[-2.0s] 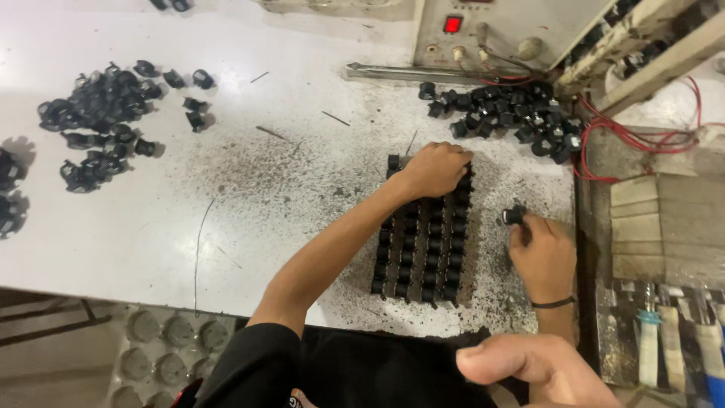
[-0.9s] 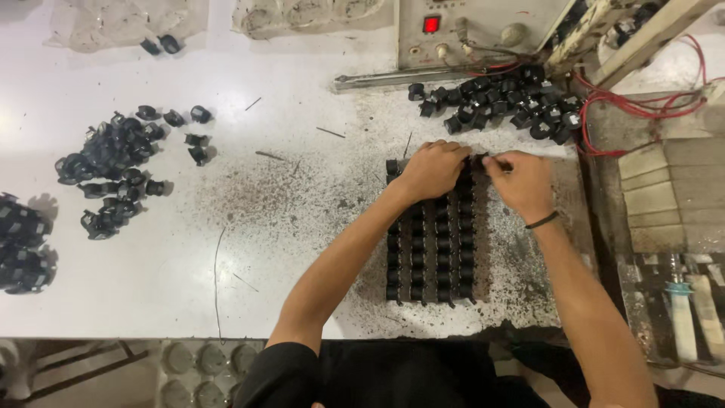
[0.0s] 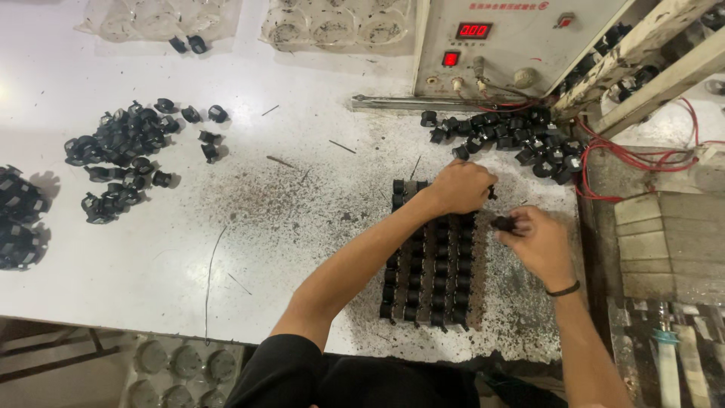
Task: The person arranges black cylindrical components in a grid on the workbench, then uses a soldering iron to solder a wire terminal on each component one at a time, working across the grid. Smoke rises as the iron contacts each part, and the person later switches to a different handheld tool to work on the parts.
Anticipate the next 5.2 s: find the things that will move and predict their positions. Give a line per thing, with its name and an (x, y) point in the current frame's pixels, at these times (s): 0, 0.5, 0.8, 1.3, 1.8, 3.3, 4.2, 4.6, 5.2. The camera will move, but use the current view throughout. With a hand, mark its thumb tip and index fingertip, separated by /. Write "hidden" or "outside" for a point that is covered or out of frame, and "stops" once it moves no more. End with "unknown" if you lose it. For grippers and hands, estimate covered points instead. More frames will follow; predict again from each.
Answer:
black cylindrical component: (503, 224) (489, 201) (486, 199) hidden hidden hidden (488, 206) stops
black cylindrical component: hidden (526, 156) (511, 199) (498, 223) hidden hidden (499, 222) stops
black cylindrical component: hidden hidden hidden hidden (515, 205) (493, 230) hidden hidden hidden
black cylindrical component: hidden hidden hidden hidden hidden (578, 150) (492, 274) (494, 266) hidden
black cylindrical component: hidden hidden hidden hidden hidden hidden (553, 159) (549, 158) (548, 175)
left hand: (485, 192)/(490, 184) (487, 193)/(490, 185) (481, 207)/(497, 191) (483, 208)/(494, 197) (484, 228)/(499, 195) (487, 251)/(505, 196) (482, 254)/(485, 250) (481, 254)/(481, 253) (477, 272)/(482, 268)
right hand: (500, 233)/(511, 216) (533, 168)/(528, 150) (518, 204)/(512, 192) (493, 229)/(498, 229) (525, 211)/(528, 205) (559, 185)/(565, 157) (493, 283)/(497, 278) (544, 179)/(551, 162) (525, 179)/(553, 179)

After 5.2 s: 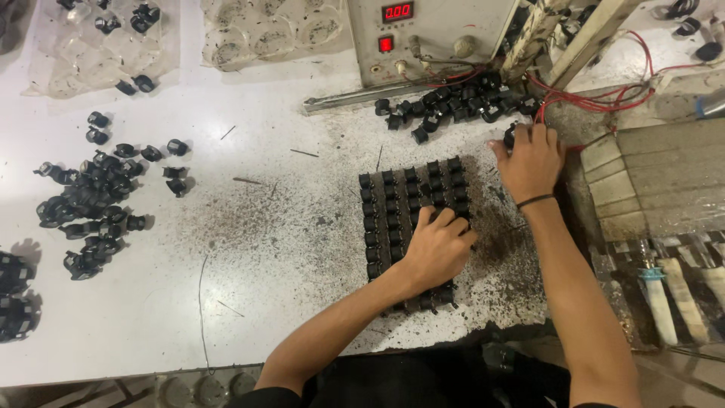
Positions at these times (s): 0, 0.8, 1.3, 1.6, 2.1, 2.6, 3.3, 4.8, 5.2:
thin solder wire: (201, 306) (201, 306) (201, 306) (201, 306) (201, 306) (201, 306) (201, 306) (197, 271) hidden
black cylindrical component: (511, 136) (503, 235) (489, 246) (481, 253) (467, 265) stops
black cylindrical component: hidden hidden (498, 175) (472, 283) (480, 289) (468, 281) stops
black cylindrical component: hidden hidden hidden hidden hidden (477, 110) (488, 303) (471, 297) (471, 297)
left hand: (460, 247)/(464, 242) (459, 249)/(462, 248) (460, 261)/(460, 259) (464, 266)/(463, 264) (460, 167)/(458, 159) (453, 170)/(460, 150) (467, 288)/(470, 283) (195, 279)/(183, 274) (197, 263)/(197, 263)
right hand: (492, 144)/(520, 139) (494, 225)/(496, 223) (496, 179)/(501, 168) (479, 290)/(486, 278) (472, 286)/(483, 275) (474, 126)/(466, 105) (491, 311)/(499, 292) outside (649, 314)/(644, 306)

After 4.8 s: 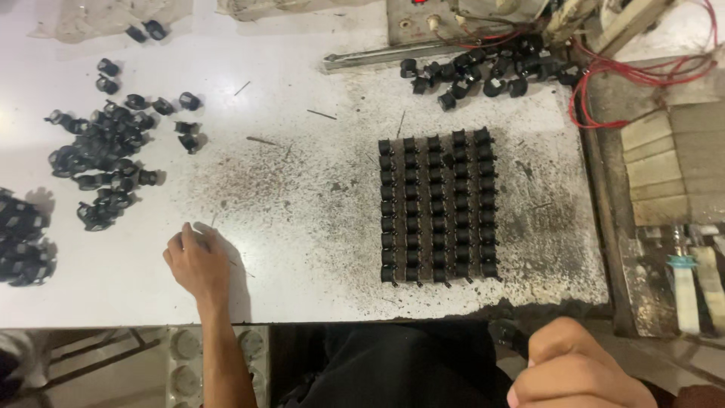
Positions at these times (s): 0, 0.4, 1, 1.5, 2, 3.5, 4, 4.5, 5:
blue-handled soldering iron: hidden outside outside (705, 395) (512, 294) (591, 378) (610, 365) (593, 356) (611, 345)
thin solder wire: (211, 227) hidden hidden hidden (507, 317) (482, 286) hidden hidden hidden
left hand: (208, 235)/(195, 231) (210, 220)/(210, 220) (203, 221)/(198, 218) (229, 222)/(229, 217) (509, 316)/(515, 316) (478, 300)/(488, 290) (465, 272)/(477, 259) (473, 280)/(487, 266) (464, 277)/(483, 260)
right hand: outside (685, 297)/(681, 289) outside (665, 369)/(695, 365) (511, 315)/(531, 302) (576, 376)/(585, 351) (595, 359)/(599, 345) (581, 346)/(580, 344) (594, 340)/(594, 320)

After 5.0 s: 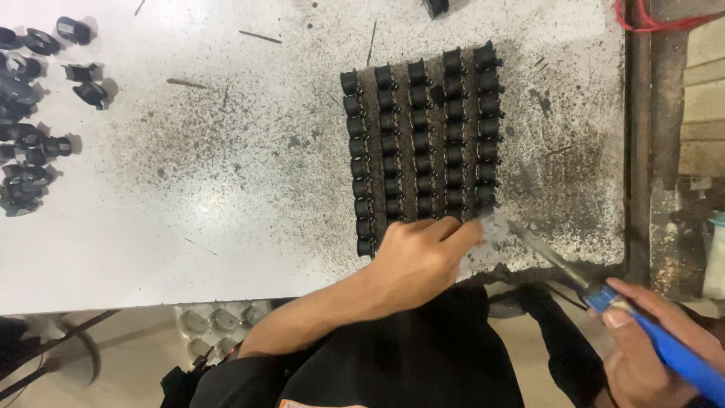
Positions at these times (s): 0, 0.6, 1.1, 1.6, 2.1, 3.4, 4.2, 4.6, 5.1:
blue-handled soldering iron: (625, 315) (610, 299) (597, 288) (596, 311) (614, 282) (613, 245) (628, 228) (618, 212) (606, 203)
thin solder wire: hidden hidden hidden (395, 253) hidden (359, 276) (367, 275) (357, 273) (357, 276)
left hand: (458, 244)/(482, 226) (468, 220)/(486, 200) (463, 222)/(479, 206) (391, 264)/(388, 243) (396, 236)/(418, 213) (473, 155)/(495, 136) (468, 169)/(489, 155) (471, 138)/(488, 124) (473, 146)/(483, 139)
right hand: (606, 308)/(609, 283) (600, 293)/(611, 273) (584, 285)/(599, 261) (590, 318)/(592, 297) (606, 287)/(608, 263) (604, 241)/(605, 226) (610, 217)/(613, 197) (608, 206)/(611, 189) (579, 189)/(598, 169)

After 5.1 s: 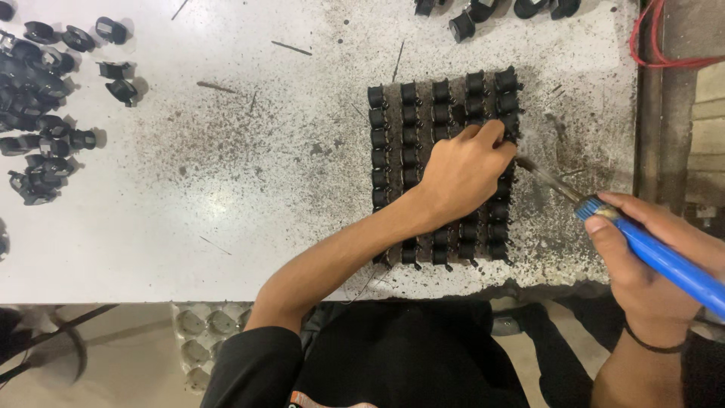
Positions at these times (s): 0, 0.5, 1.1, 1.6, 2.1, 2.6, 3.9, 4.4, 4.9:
blue-handled soldering iron: (617, 226) (646, 217) (633, 192) (634, 178) (659, 174) (644, 162) (698, 138) outside (674, 138)
thin solder wire: (368, 283) (370, 282) (368, 271) (367, 271) (380, 241) (375, 261) hidden hidden hidden
left hand: (488, 164)/(498, 158) (489, 158)/(512, 143) (488, 134)/(501, 128) (500, 141)/(510, 128) (506, 75)/(529, 58) (492, 109)/(504, 104) (504, 101)/(520, 89) (515, 76)/(522, 64) (508, 42)/(499, 46)
right hand: (591, 211)/(611, 193) (628, 208)/(633, 192) (620, 188)/(624, 171) (606, 169)/(619, 153) (638, 164)/(640, 150) (620, 152)/(622, 135) (646, 119)/(652, 97) (650, 118)/(645, 120) (646, 123)/(644, 104)

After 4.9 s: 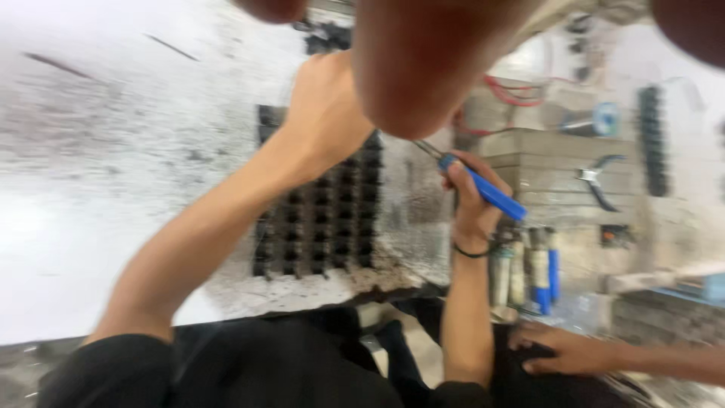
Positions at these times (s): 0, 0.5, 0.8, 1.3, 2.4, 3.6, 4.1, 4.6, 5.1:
blue-handled soldering iron: (470, 179) (441, 169) (438, 165) (435, 159) (444, 187) (438, 236) (424, 238) (431, 255) (418, 255)
thin solder wire: hidden (221, 297) (218, 299) (213, 307) (207, 320) hidden hidden hidden hidden
left hand: (375, 94)/(368, 96) (342, 125)/(345, 123) (342, 129)/(346, 127) (349, 128)/(353, 122) (345, 144)/(347, 141) (327, 180)/(338, 166) (337, 196)/(342, 189) (326, 201)/(336, 187) (339, 212)/(344, 205)
right hand: (456, 168)/(455, 155) (431, 162)/(430, 149) (427, 159)/(426, 145) (422, 154)/(423, 141) (430, 183)/(432, 166) (429, 227)/(433, 209) (407, 229)/(416, 211) (424, 249)/(428, 230) (401, 250)/(410, 230)

